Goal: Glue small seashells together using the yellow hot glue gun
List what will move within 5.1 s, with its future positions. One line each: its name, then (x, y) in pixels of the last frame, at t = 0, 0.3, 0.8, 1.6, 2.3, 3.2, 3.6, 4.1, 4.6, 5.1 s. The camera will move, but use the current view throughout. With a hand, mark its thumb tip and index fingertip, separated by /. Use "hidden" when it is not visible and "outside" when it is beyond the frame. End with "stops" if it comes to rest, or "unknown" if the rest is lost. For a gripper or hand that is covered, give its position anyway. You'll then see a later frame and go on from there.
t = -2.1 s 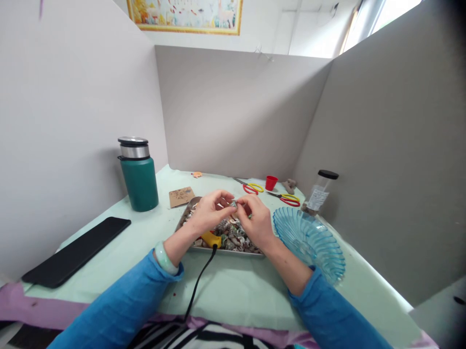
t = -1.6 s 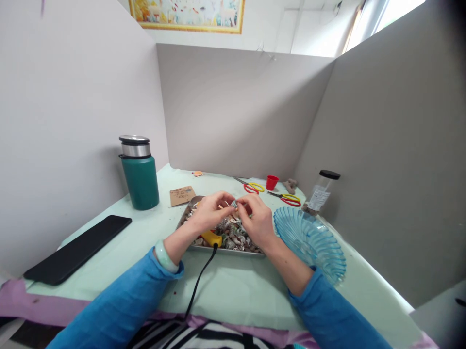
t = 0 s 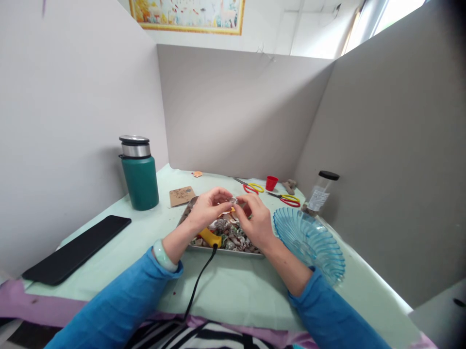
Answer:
yellow hot glue gun: (206, 234) (206, 234) (206, 234) (206, 234) (206, 234) (206, 234) (206, 234) (206, 234) (218, 220) (260, 186)
small seashell cluster: (234, 202) (234, 202) (232, 203) (231, 203) (231, 203) (232, 203) (230, 201) (215, 188) (199, 182) (213, 189)
left hand: (234, 205)/(231, 198) (232, 202)/(233, 201) (228, 204)/(230, 205) (229, 202)/(230, 203) (229, 204)/(230, 205) (230, 200)/(228, 201) (229, 200)/(228, 199) (214, 188)/(216, 187) (197, 182)/(198, 180) (211, 188)/(211, 187)
right hand: (238, 207)/(235, 203) (238, 206)/(236, 203) (236, 208)/(234, 206) (235, 207)/(234, 206) (233, 207)/(233, 206) (237, 206)/(233, 200) (237, 205)/(236, 202) (229, 209)/(228, 209) (226, 223)/(226, 217) (261, 200)/(269, 209)

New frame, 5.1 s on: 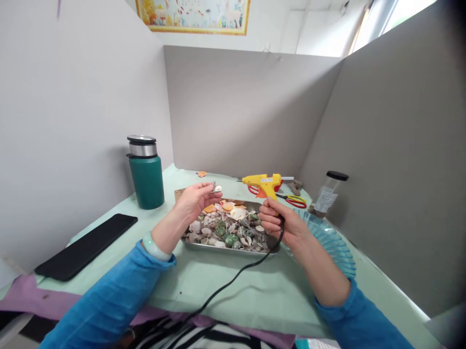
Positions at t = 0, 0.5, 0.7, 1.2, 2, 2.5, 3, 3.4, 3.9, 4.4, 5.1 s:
yellow hot glue gun: (265, 184) (283, 183) (274, 188) (260, 202) (257, 203) (258, 204) (261, 205) (261, 205) (263, 203) (264, 202) (259, 205)
small seashell cluster: (217, 188) (225, 194) stops
left hand: (216, 187)/(215, 186) (224, 194)/(223, 195) (225, 195)/(225, 194) (223, 194)/(223, 193) (225, 195)/(227, 194) stops
right hand: (266, 199)/(274, 209) (274, 191)/(263, 189) (266, 199)/(255, 193) (253, 212)/(245, 214) (250, 214)/(244, 216) (251, 215)/(244, 216) (251, 217)/(245, 218) (251, 219)/(244, 218) (252, 215)/(245, 215) (253, 214)/(246, 214) (249, 218)/(243, 219)

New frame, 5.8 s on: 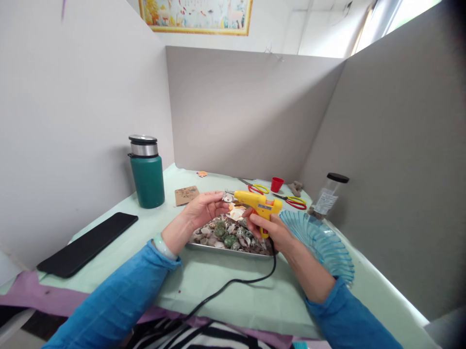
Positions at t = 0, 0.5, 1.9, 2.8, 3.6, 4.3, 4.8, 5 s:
yellow hot glue gun: (262, 205) (259, 207) (261, 206) (259, 207) (259, 206) (261, 205) (258, 196) (260, 195)
small seashell cluster: (227, 197) (226, 196) (228, 196) (227, 196) (226, 195) (228, 196) (236, 203) (237, 204)
left hand: (224, 196)/(226, 196) (224, 195)/(227, 194) (224, 195)/(228, 195) (224, 196)/(227, 195) (224, 193)/(225, 194) (225, 194)/(226, 194) (233, 200)/(233, 202) (235, 202)/(234, 204)
right hand: (250, 216)/(245, 218) (247, 218)/(245, 218) (248, 217)/(246, 217) (247, 218)/(245, 218) (247, 217)/(244, 218) (249, 216)/(246, 216) (242, 206)/(241, 205) (243, 206)/(243, 203)

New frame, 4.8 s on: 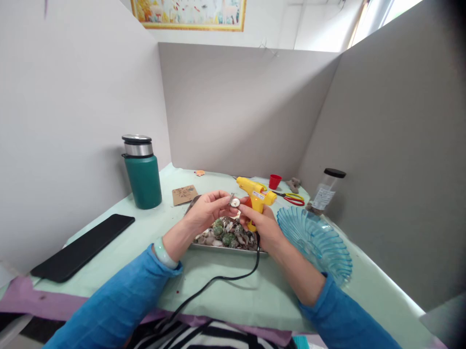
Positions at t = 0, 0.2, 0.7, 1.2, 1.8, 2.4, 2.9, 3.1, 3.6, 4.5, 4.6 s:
yellow hot glue gun: (256, 194) (259, 193) (260, 193) (260, 193) (258, 194) (258, 195) (263, 195) (263, 195) (252, 205) (235, 220) (235, 220)
small seashell cluster: (234, 202) (236, 202) (237, 203) (237, 204) (237, 205) (237, 206) (240, 206) (239, 205) (225, 191) (237, 203) (238, 204)
left hand: (231, 199)/(231, 201) (234, 201)/(232, 203) (235, 200)/(232, 203) (233, 202)/(231, 204) (232, 202)/(232, 205) (233, 203)/(234, 206) (231, 199)/(232, 193) (238, 208)/(236, 202) (227, 192)/(224, 191) (237, 210)/(234, 201) (237, 211)/(235, 202)
right hand: (240, 205)/(240, 203) (242, 204)/(241, 202) (242, 205)/(243, 202) (242, 206)/(243, 202) (240, 207)/(242, 203) (240, 209)/(242, 204) (243, 207)/(245, 201) (243, 207)/(245, 201) (239, 214)/(242, 213) (244, 208)/(241, 207) (245, 208)/(241, 207)

